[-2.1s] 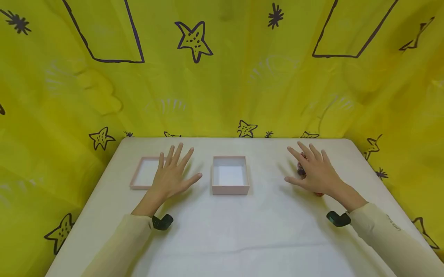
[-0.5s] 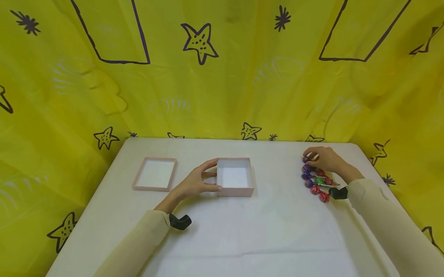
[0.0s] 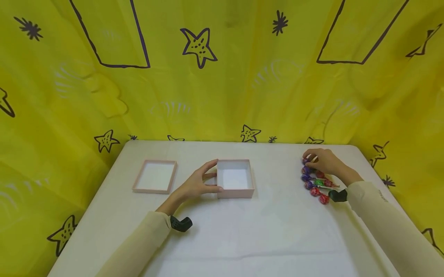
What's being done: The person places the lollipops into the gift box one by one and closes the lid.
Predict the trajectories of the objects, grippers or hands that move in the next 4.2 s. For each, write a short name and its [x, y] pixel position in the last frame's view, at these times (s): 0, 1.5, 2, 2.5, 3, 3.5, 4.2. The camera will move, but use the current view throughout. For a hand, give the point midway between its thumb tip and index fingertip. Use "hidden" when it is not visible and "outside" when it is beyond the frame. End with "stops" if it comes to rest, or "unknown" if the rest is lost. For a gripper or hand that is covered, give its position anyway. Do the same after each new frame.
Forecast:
purple and red lollipop: [305, 162] [263, 156] [237, 165] [226, 173] [222, 182] stops
right hand: [308, 163] [266, 159] [239, 168] [230, 175] [226, 184] [225, 188] [226, 190]

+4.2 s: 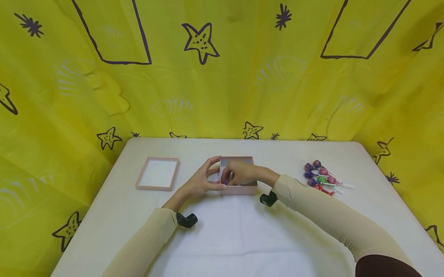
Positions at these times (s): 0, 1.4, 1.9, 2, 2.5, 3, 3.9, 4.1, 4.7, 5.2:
red and purple patterned lollipop: [317, 164] [317, 164] [317, 164] [317, 164] [317, 164] [317, 164] [317, 164] [317, 164] [318, 164] [317, 155]
right hand: [228, 187] [259, 164] [283, 164] [287, 164] [309, 158] [318, 159] [319, 165] [319, 165] [320, 165] [318, 157]

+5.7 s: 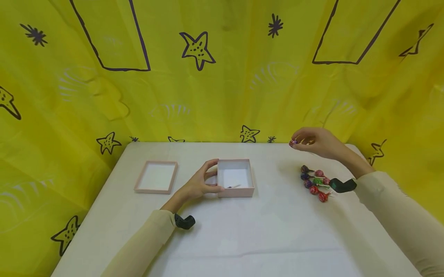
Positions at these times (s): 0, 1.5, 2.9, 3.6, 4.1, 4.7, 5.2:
red and purple patterned lollipop: [293, 143] [235, 154] [223, 181] stops
right hand: [297, 146] [238, 155] [225, 184] [226, 185] [226, 182] [232, 175] [250, 168]

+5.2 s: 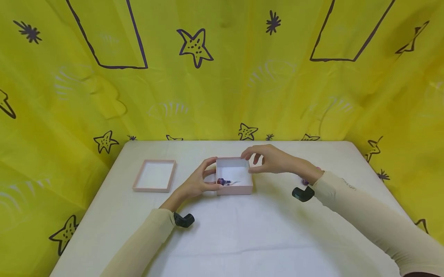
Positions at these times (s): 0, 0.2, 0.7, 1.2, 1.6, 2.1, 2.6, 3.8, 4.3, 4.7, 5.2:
pink lollipop: [317, 170] [317, 170] [317, 170] [317, 170] [317, 170] [316, 170] [317, 170] [318, 159] [312, 138] [301, 125] [283, 127]
right hand: [249, 166] [261, 163] [289, 162] [311, 164] [319, 168] [319, 171] [319, 171] [320, 162] [315, 140] [305, 128] [287, 129]

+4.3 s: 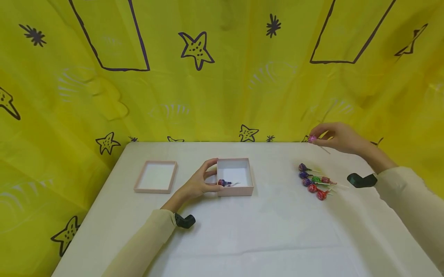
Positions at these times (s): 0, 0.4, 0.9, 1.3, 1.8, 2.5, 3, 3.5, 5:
pink lollipop: [312, 139] [301, 127] [284, 128] [262, 132] [241, 142] [226, 165] [224, 173] stops
right hand: [316, 141] [306, 129] [287, 130] [266, 134] [244, 145] [229, 167] [226, 175] stops

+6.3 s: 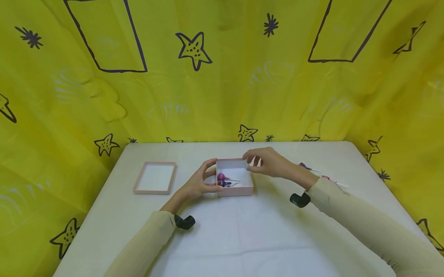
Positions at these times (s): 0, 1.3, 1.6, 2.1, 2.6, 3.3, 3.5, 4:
right hand: [248, 165] [300, 155] [302, 157] [304, 164] [304, 167] [305, 168] [305, 168] [304, 164]

